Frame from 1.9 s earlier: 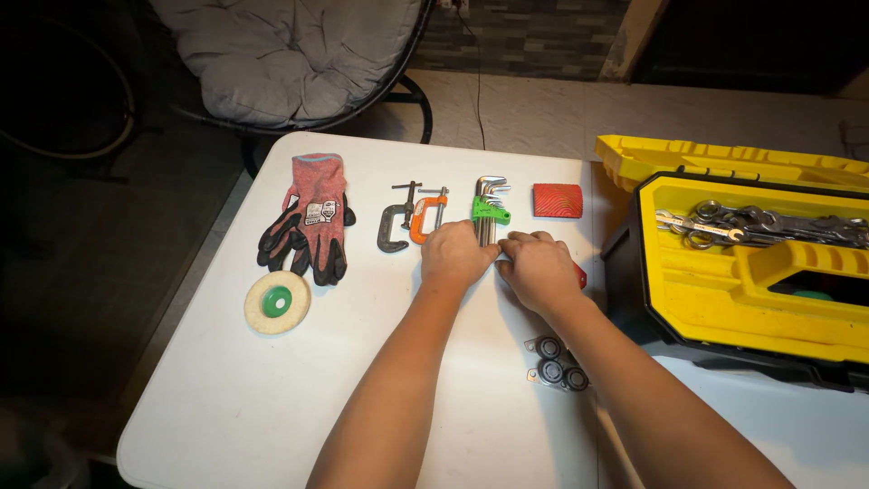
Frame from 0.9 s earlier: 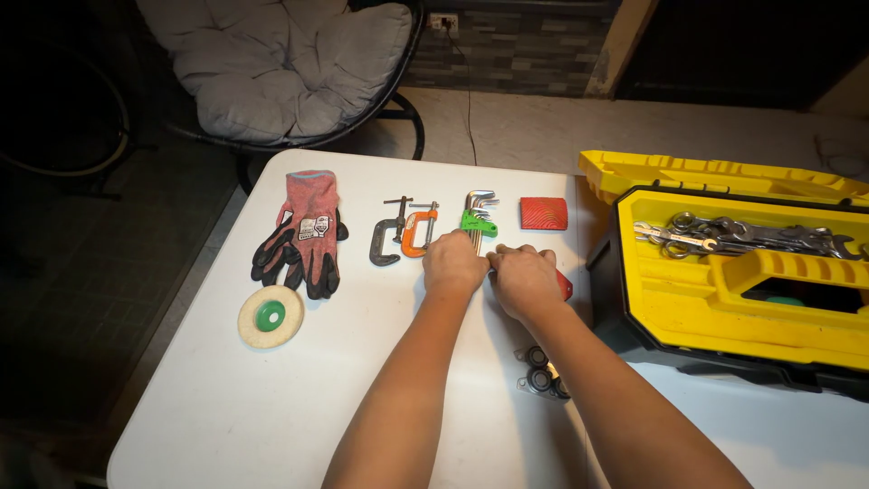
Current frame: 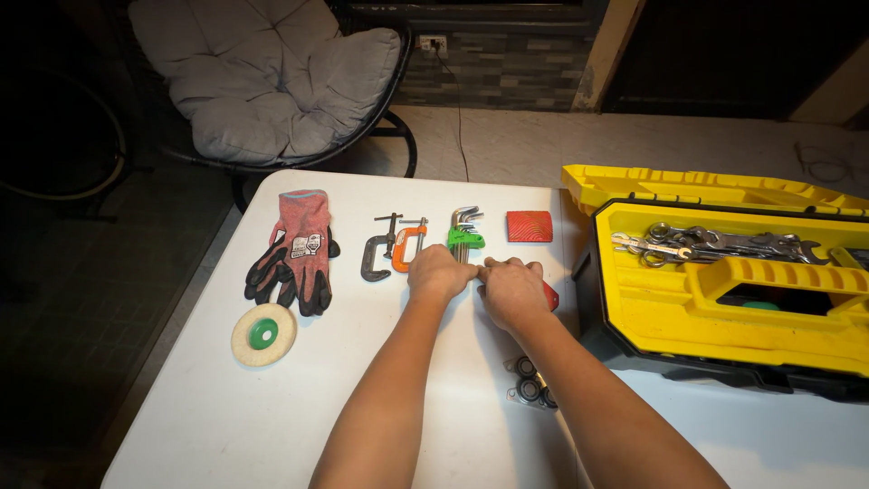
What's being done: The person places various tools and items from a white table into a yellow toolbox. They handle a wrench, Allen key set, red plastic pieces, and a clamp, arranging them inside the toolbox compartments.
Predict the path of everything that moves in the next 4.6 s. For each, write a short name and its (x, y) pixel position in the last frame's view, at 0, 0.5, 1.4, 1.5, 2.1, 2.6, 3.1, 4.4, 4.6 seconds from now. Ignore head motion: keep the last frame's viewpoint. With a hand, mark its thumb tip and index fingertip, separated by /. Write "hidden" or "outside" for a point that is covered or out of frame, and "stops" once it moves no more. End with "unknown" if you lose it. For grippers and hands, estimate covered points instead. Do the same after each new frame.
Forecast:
Allen key set in green holder: (463, 238) (465, 234) (467, 222) (468, 220) (475, 212) (484, 206) (514, 201) (662, 233) (681, 234)
left hand: (478, 272)/(452, 271) (477, 274)/(454, 270) (472, 269)/(449, 258) (471, 268)/(449, 256) (475, 268)/(452, 255) (483, 268)/(459, 254) (507, 265)/(483, 248) (631, 303)/(602, 274) (645, 305)/(624, 274)
right hand: (483, 290)/(479, 272) (485, 290)/(479, 275) (484, 273)/(480, 243) (484, 272)/(480, 241) (499, 257)/(496, 237) (508, 261)/(505, 237) (540, 263)/(537, 233) (681, 310)/(681, 277) (697, 312)/(697, 278)

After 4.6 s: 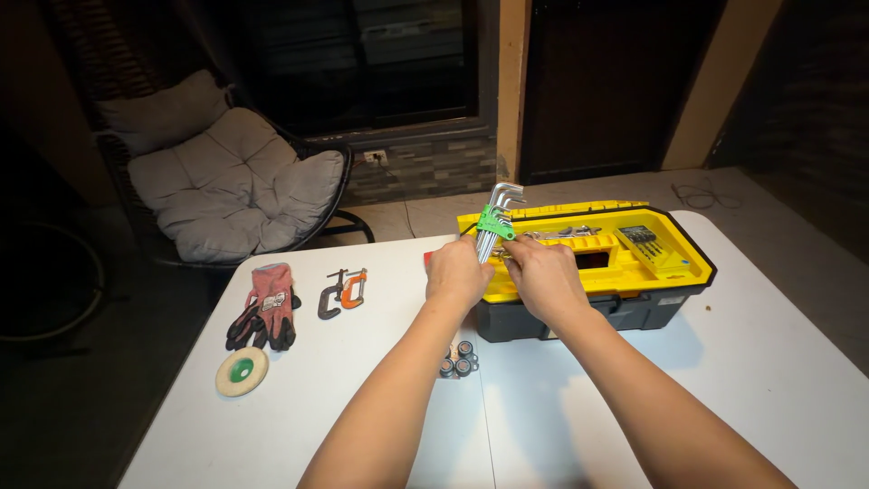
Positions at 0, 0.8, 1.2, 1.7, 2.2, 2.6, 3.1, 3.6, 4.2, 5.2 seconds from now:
Allen key set in green holder: (494, 224) (525, 226) (537, 229) (549, 235) (555, 238) (561, 242) (566, 245) (574, 255) (574, 257) (575, 265)
left hand: (486, 269)/(473, 255) (508, 267)/(497, 251) (514, 266)/(507, 247) (522, 265)/(517, 252) (524, 268)/(519, 253) (525, 262)/(529, 244) (525, 262)/(529, 247) (530, 267)/(537, 259) (531, 272)/(535, 262) (535, 274)/(541, 268)
right hand: (510, 264)/(507, 247) (534, 267)/(533, 248) (545, 270)/(544, 252) (559, 270)/(559, 263) (586, 234)/(594, 216) (590, 233)/(594, 211) (599, 238)/(603, 219) (609, 248)/(617, 232) (607, 252)/(617, 239) (610, 259)/(617, 259)

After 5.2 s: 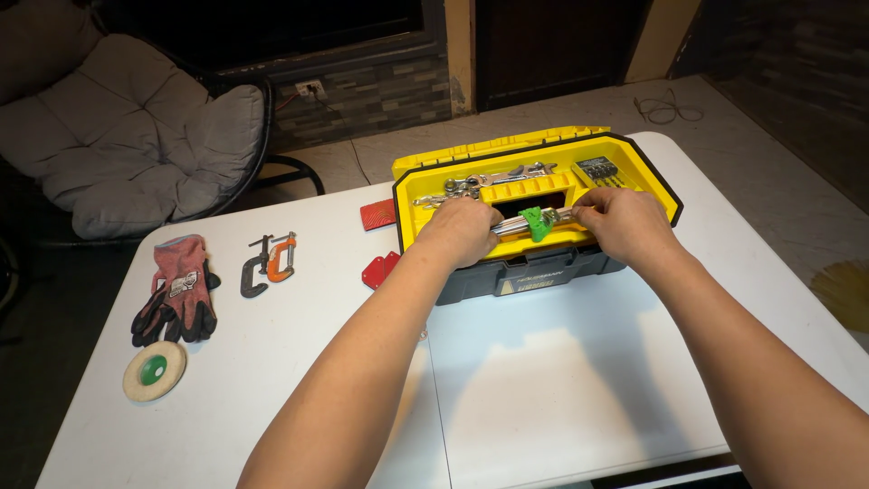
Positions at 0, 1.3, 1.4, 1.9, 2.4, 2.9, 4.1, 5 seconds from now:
Allen key set in green holder: (535, 221) (536, 226) (536, 225) (537, 226) (536, 228) (536, 229) (530, 239) (530, 239)
left hand: (489, 237)/(496, 229) (497, 237)/(498, 231) (497, 236)/(498, 227) (493, 238)/(493, 229) (496, 237)/(491, 230) (495, 239)/(490, 230) (487, 221)/(482, 189) (425, 226)/(415, 196)
right hand: (574, 212)/(582, 210) (570, 208)/(578, 209) (570, 210)/(578, 210) (568, 213)/(579, 209) (567, 215)/(581, 209) (571, 216)/(581, 208) (554, 193)/(573, 170) (498, 202)/(512, 176)

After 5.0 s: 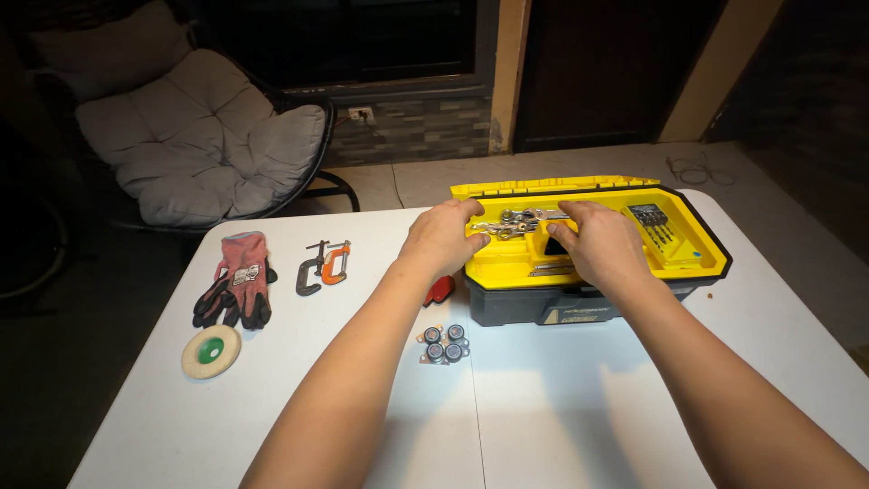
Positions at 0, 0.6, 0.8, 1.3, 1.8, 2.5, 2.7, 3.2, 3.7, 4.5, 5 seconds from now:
red arrow-shaped welding magnet: (429, 295) (429, 295) (429, 295) (429, 295) (429, 295) (429, 295) (429, 295) (429, 295) (422, 287) (422, 286) (404, 284)
red arrow-shaped welding magnet: (443, 288) (443, 288) (443, 288) (443, 288) (443, 288) (443, 288) (443, 288) (443, 288) (439, 279) (439, 279) (423, 278)
left hand: (484, 240)/(476, 213) (449, 248)/(444, 218) (439, 251)/(431, 222) (431, 260)/(421, 231) (417, 268)/(413, 237) (414, 293)/(410, 267) (415, 299)/(411, 273) (422, 307)/(414, 282) (426, 311)/(419, 280) (422, 307)/(423, 277) (409, 301)/(402, 272)
right hand: (552, 227)/(565, 206) (495, 233)/(509, 212) (477, 237)/(489, 216) (451, 249)/(462, 226) (422, 272)/(428, 248) (426, 299)/(426, 277) (427, 302)/(427, 284) (431, 305)/(431, 284) (436, 305)/(432, 280) (440, 299)/(438, 289) (421, 293)/(424, 285)

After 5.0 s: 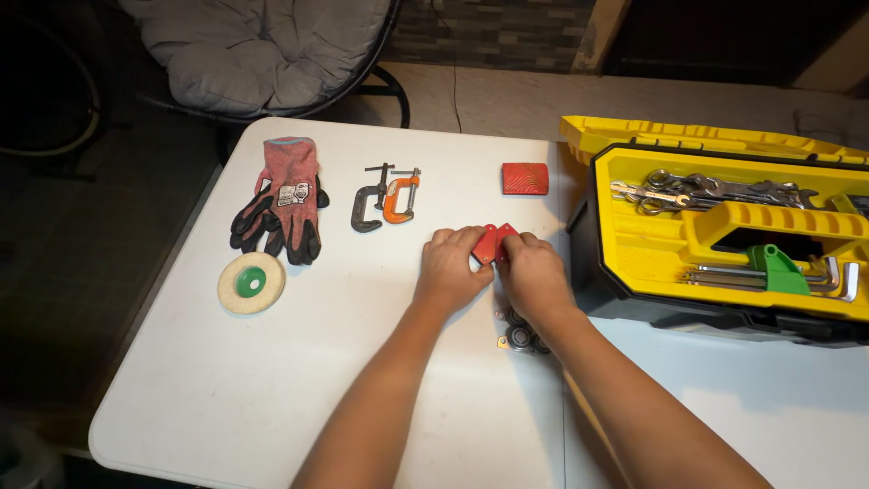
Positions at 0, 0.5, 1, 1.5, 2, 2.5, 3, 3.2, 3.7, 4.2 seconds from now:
left hand: (487, 267)/(482, 230) (490, 270)/(481, 237) (489, 267)/(482, 238) (484, 267)/(476, 238) (483, 266)/(475, 239) (480, 264)/(471, 238) (483, 261)/(473, 231) (485, 265)/(473, 229) (483, 247)/(478, 238) (486, 244)/(475, 239)

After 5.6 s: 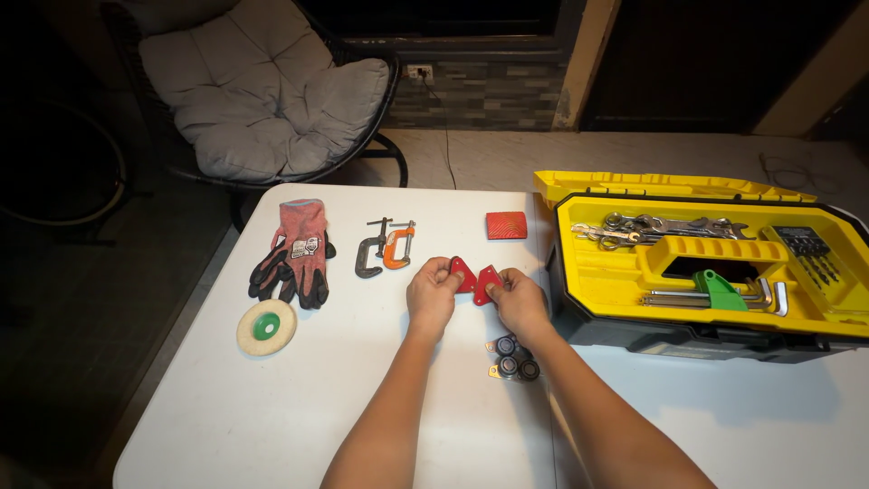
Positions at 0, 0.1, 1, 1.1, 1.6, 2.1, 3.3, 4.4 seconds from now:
red arrow-shaped welding magnet: (462, 274) (462, 274) (448, 258) (452, 259) (458, 255) (466, 246) (539, 225) (494, 223)
red arrow-shaped welding magnet: (486, 285) (486, 284) (493, 291) (494, 292) (494, 291) (494, 293) (496, 302) (493, 306)
left hand: (460, 275)/(456, 269) (461, 274)/(458, 267) (446, 256)/(442, 250) (449, 258)/(445, 251) (458, 254)/(453, 247) (463, 245)/(457, 236) (537, 225)/(532, 213) (493, 219)/(489, 210)
right hand: (487, 286)/(492, 288) (487, 287)/(493, 287) (494, 292)/(501, 291) (494, 291)/(501, 289) (495, 291)/(501, 290) (495, 293)/(502, 291) (496, 296)/(502, 299) (504, 243)/(505, 230)

